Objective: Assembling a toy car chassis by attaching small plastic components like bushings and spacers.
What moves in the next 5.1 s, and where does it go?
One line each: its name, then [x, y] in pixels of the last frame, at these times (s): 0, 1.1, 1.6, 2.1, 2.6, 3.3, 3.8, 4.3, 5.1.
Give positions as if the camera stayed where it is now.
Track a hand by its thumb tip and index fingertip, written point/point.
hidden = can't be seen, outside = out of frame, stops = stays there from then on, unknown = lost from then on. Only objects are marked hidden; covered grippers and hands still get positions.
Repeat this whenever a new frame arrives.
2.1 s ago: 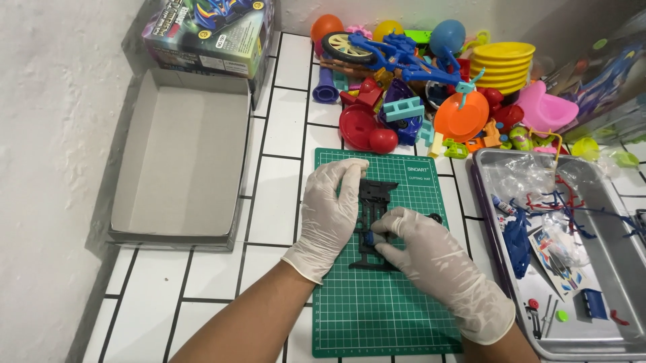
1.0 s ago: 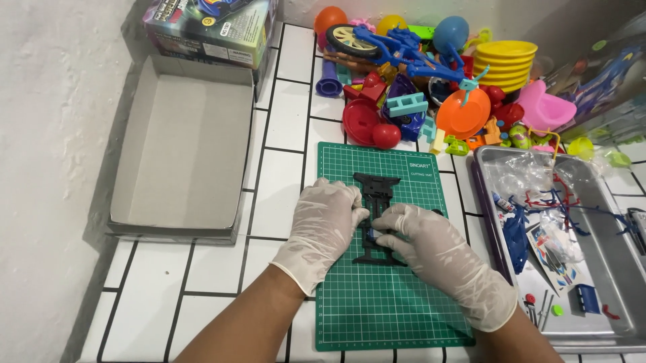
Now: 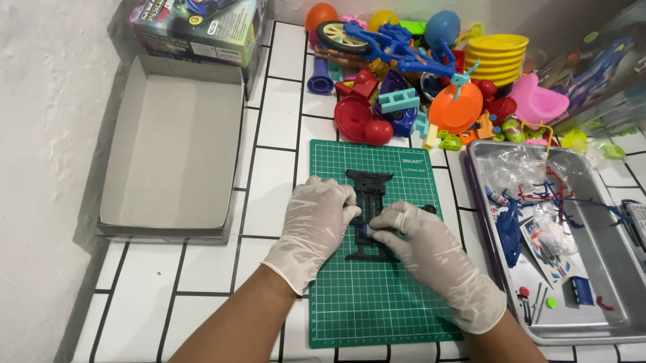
black toy car chassis: [369, 214] [374, 197] [389, 166] [383, 160] stops
small silver and blue motor: [368, 231] [371, 216] [384, 186] [381, 185] stops
left hand: [358, 211]/[346, 215] [358, 208]/[356, 195] [383, 191]/[376, 156] [377, 190]/[373, 154] [379, 192]/[374, 157] [377, 191]/[374, 155] [379, 189]/[375, 155] stops
right hand: [371, 234]/[368, 229] [393, 202]/[386, 207] [413, 174]/[408, 161] [382, 199]/[392, 168] [383, 198]/[389, 177] [382, 196]/[386, 178] stops

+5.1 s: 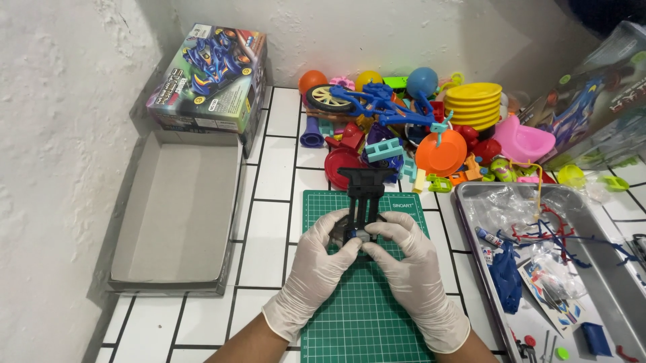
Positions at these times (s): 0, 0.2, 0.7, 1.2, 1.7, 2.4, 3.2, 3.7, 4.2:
right hand: [365, 245]/[368, 229] [364, 245]/[369, 225] [372, 243]/[372, 215] [386, 227]/[370, 217] [386, 228]/[371, 221] [382, 233]/[369, 220] [384, 243]/[375, 218] [382, 238]/[375, 221] [386, 242]/[378, 220]

